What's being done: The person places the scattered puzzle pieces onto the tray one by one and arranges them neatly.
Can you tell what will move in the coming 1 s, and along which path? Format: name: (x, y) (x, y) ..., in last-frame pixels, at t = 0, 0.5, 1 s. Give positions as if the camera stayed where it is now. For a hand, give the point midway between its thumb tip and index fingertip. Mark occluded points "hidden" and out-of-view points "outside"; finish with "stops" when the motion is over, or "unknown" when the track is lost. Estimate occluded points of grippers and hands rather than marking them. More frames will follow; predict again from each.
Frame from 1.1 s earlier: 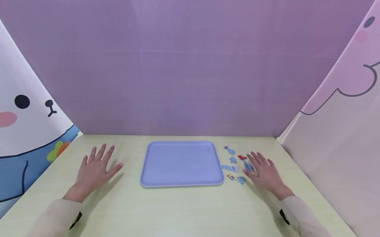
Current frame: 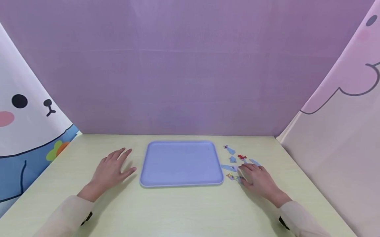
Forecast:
left hand: (131, 160) (139, 164) (144, 168)

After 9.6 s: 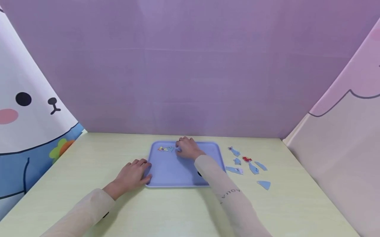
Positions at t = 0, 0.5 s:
right hand: (175, 150) (182, 153)

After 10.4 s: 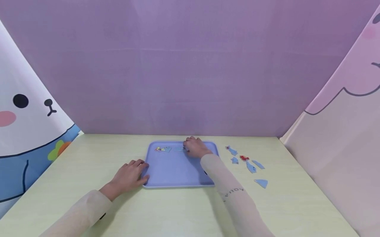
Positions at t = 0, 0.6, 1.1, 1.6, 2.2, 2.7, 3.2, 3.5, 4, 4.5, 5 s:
right hand: (185, 150) (194, 150) (205, 153) (218, 154) (230, 159) (233, 162) (232, 162) (232, 161) (233, 162) (232, 161) (227, 157)

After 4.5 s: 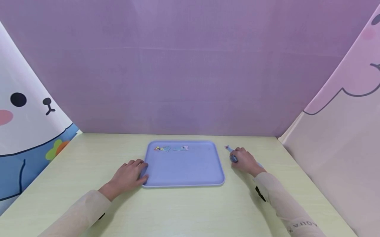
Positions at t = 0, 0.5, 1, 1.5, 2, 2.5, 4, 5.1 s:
small blue puzzle piece: (234, 159) (229, 156) (220, 153) (210, 151) (204, 150) (201, 148) stops
right hand: (231, 160) (226, 157) (216, 154) (206, 153) (200, 152) (198, 151) (199, 151) (220, 151)

